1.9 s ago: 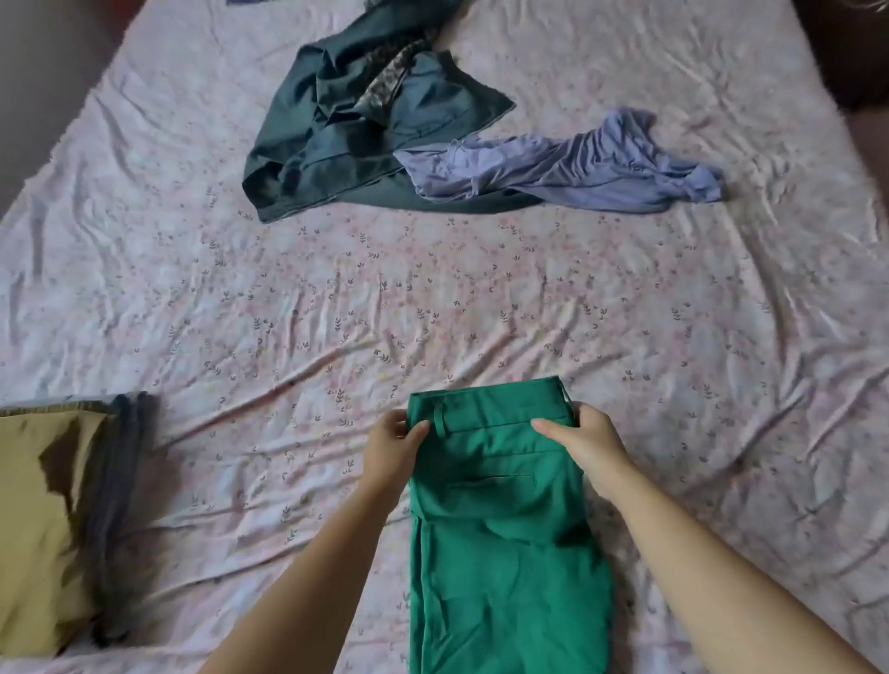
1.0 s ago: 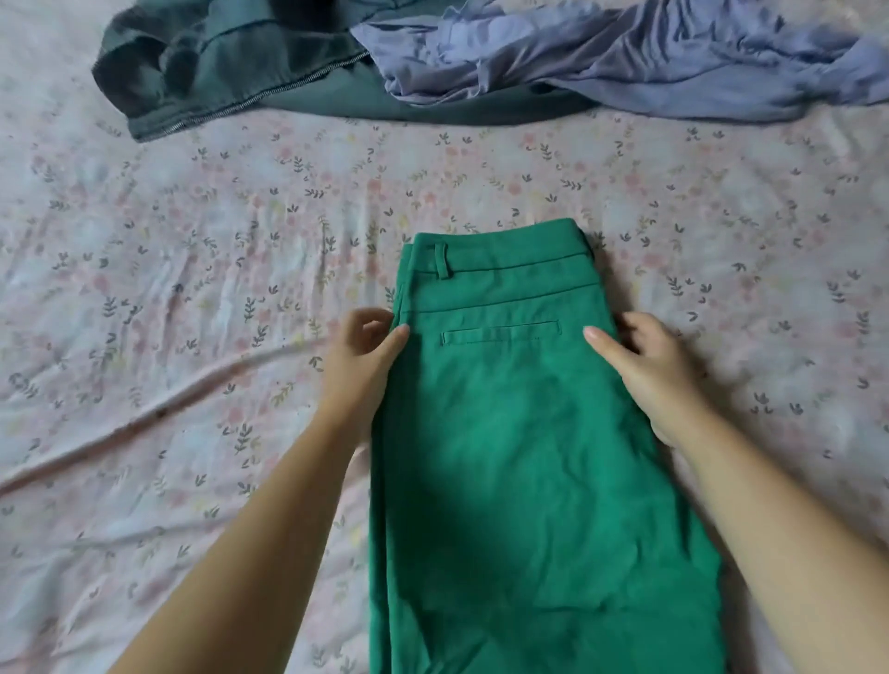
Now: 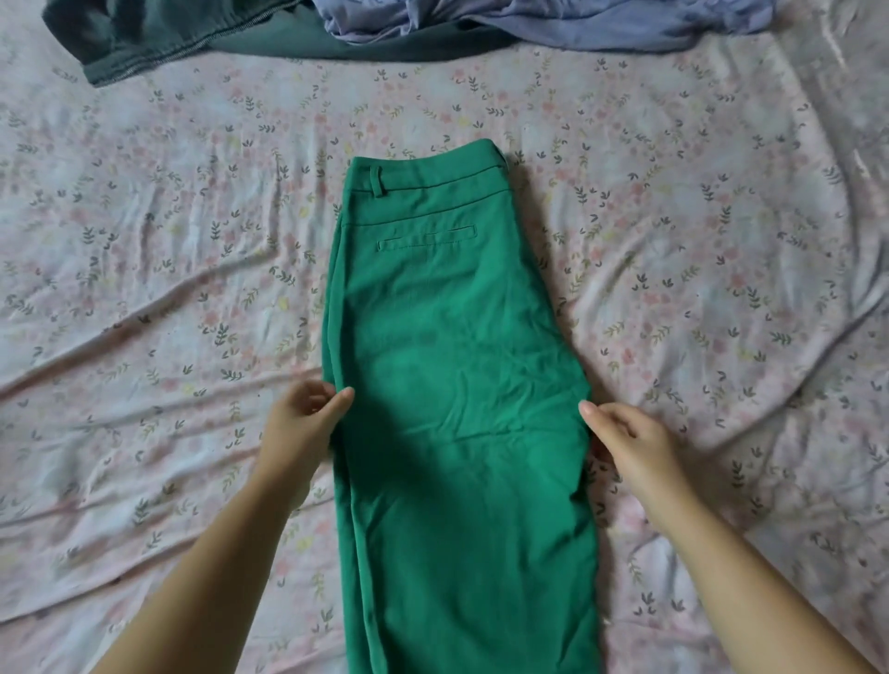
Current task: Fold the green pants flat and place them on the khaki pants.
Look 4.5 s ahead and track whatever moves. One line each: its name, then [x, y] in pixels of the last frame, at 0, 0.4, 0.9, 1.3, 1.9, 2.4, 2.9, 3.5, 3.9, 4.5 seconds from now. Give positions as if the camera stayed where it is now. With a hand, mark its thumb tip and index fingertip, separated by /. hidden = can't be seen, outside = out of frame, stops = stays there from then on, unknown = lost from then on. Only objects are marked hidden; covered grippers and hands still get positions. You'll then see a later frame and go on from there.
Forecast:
green pants: [458, 417] [462, 439] [463, 445] [465, 477] [465, 508] [465, 562] [455, 621] [449, 600] [440, 428] [446, 368]
left hand: [351, 387]/[340, 401] [353, 424]/[346, 453] [345, 425]/[347, 446] [375, 482]/[367, 506] outside outside outside outside [341, 538]/[351, 531] [358, 466]/[335, 431]
right hand: [577, 400]/[580, 430] [540, 408]/[546, 402] [560, 390]/[556, 388] [542, 500]/[539, 490] outside outside outside outside [565, 488]/[559, 489] [544, 445]/[559, 421]

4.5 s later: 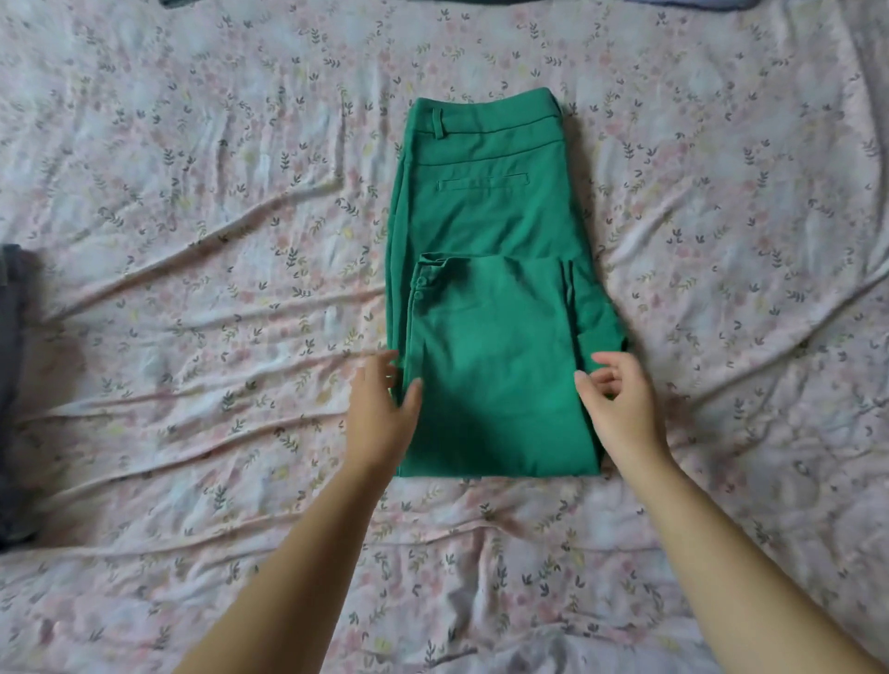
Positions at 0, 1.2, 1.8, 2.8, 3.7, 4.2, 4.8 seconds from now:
green pants: [497, 299] outside [532, 454] [507, 365] hidden hidden hidden
left hand: [415, 376]/[395, 348] outside [401, 402]/[406, 395] [430, 398]/[400, 360] outside unknown
right hand: [578, 369]/[591, 352] outside [608, 373]/[603, 371] [575, 401]/[591, 370] [582, 672]/[599, 581] outside outside

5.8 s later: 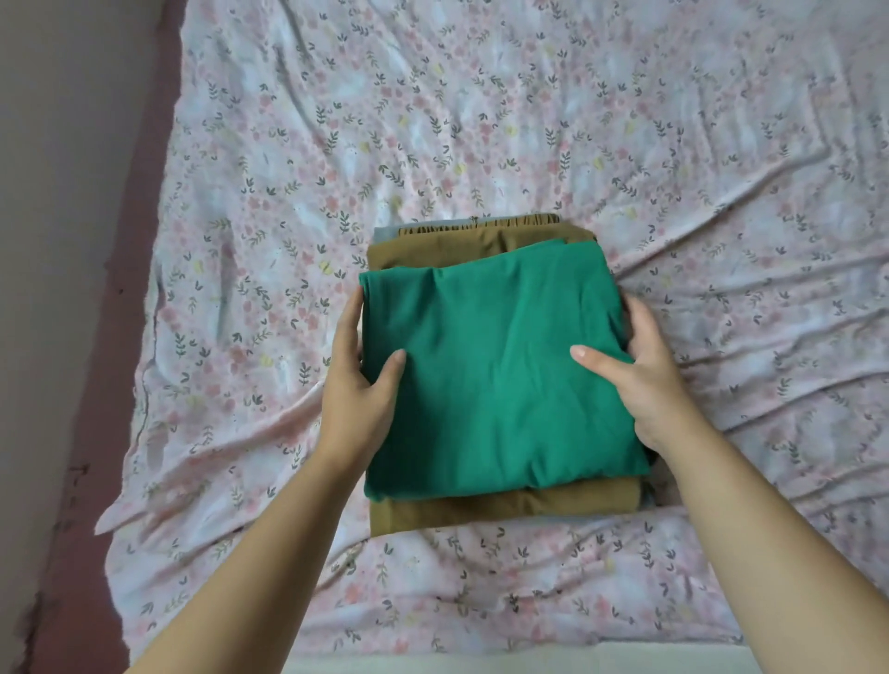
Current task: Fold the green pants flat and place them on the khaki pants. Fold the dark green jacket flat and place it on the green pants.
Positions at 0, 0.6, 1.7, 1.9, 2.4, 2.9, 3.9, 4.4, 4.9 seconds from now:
green pants: [500, 372] [494, 376] [445, 378] stops
right hand: [571, 345]/[598, 289] [584, 352]/[616, 304] unknown

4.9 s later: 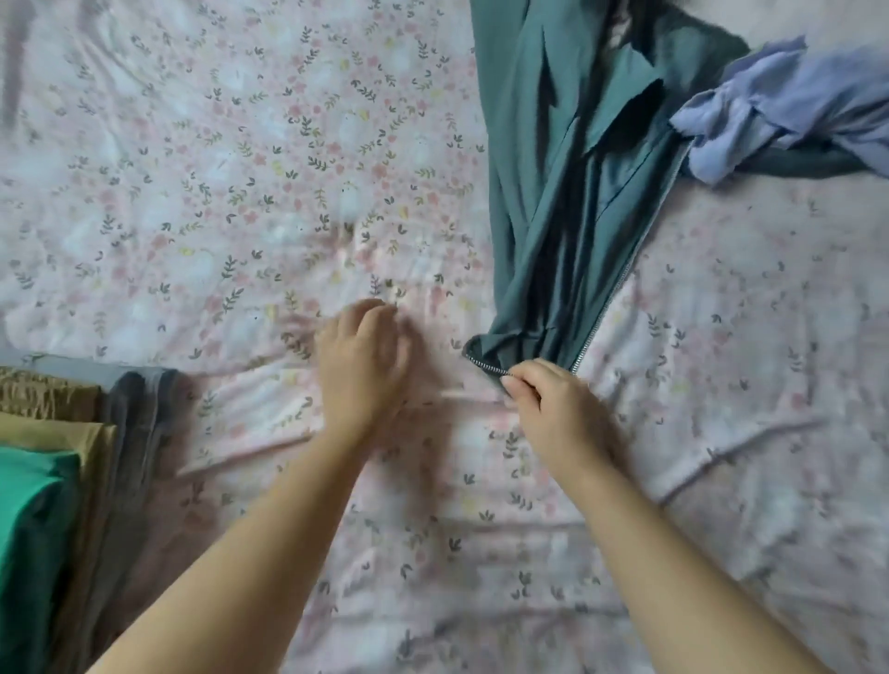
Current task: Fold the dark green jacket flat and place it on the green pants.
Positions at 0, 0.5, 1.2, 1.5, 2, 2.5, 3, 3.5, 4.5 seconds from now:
dark green patterned jacket: [590, 160] [554, 398] hidden hidden hidden hidden hidden hidden hidden
left hand: [407, 327]/[398, 311] outside unknown
right hand: [510, 374]/[508, 381] outside unknown

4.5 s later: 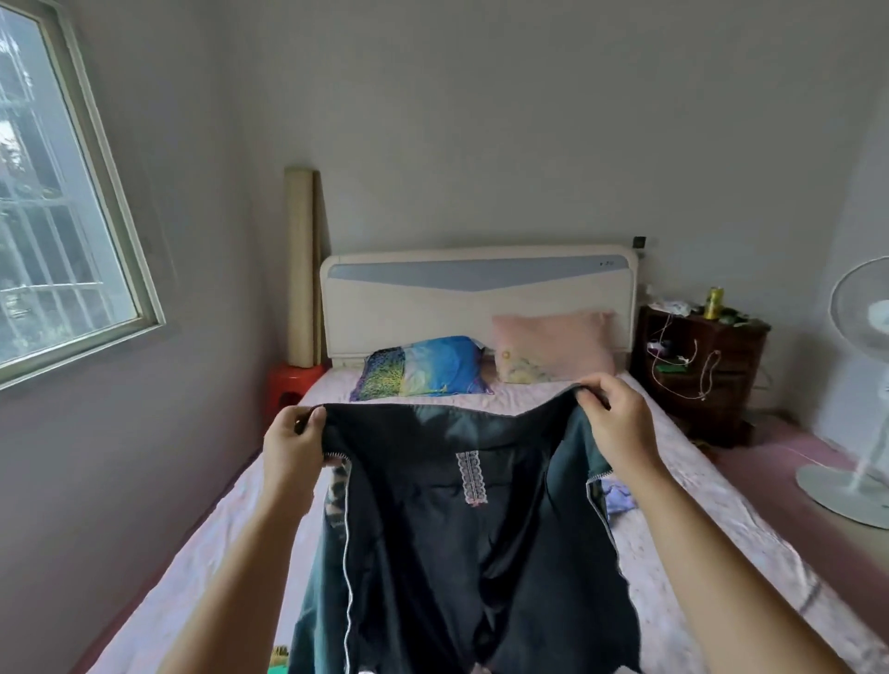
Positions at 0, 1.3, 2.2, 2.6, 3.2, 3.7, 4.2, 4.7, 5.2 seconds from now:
dark green patterned jacket: [465, 549] outside [488, 631] outside outside outside outside outside outside
left hand: [316, 408]/[324, 416] [391, 566]/[393, 570] [469, 599]/[463, 587] [512, 666]/[510, 652] outside outside outside outside outside
right hand: [579, 392]/[570, 392] [568, 570]/[566, 571] [550, 602]/[559, 594] outside outside outside outside outside outside

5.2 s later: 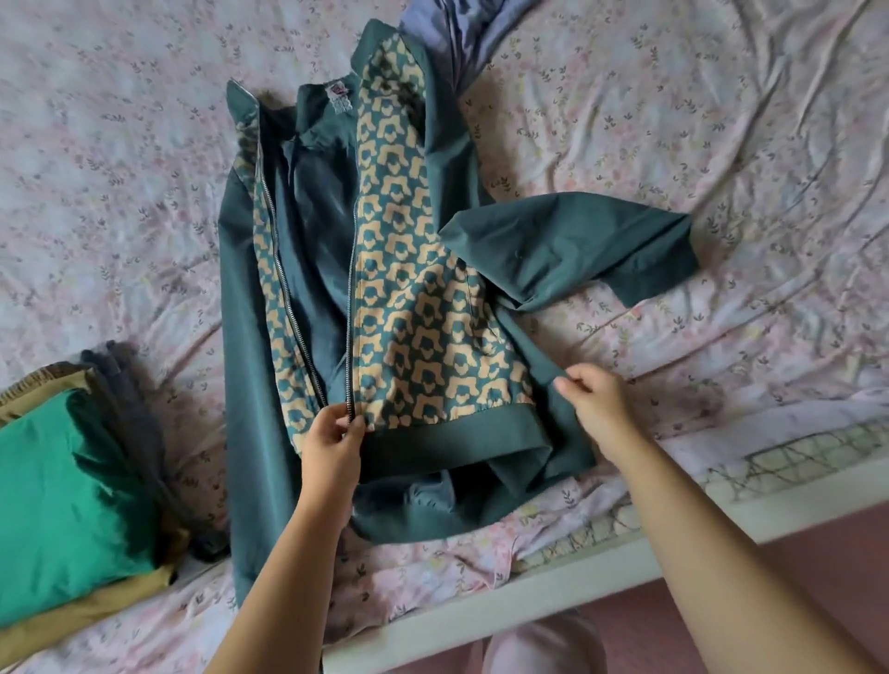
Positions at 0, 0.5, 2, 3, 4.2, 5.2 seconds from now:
dark green patterned jacket: [389, 306] [418, 287] [402, 285] [373, 323] [390, 290] [365, 262]
left hand: [359, 414]/[364, 411] [421, 424]/[423, 419] [339, 494]/[309, 462] [295, 521]/[272, 526] [243, 278]/[216, 281] [210, 205]/[203, 208]
right hand: [558, 379]/[559, 375] [605, 388]/[624, 355] [353, 415]/[353, 398] [403, 447]/[396, 413] [338, 234]/[358, 211] [352, 177]/[341, 145]

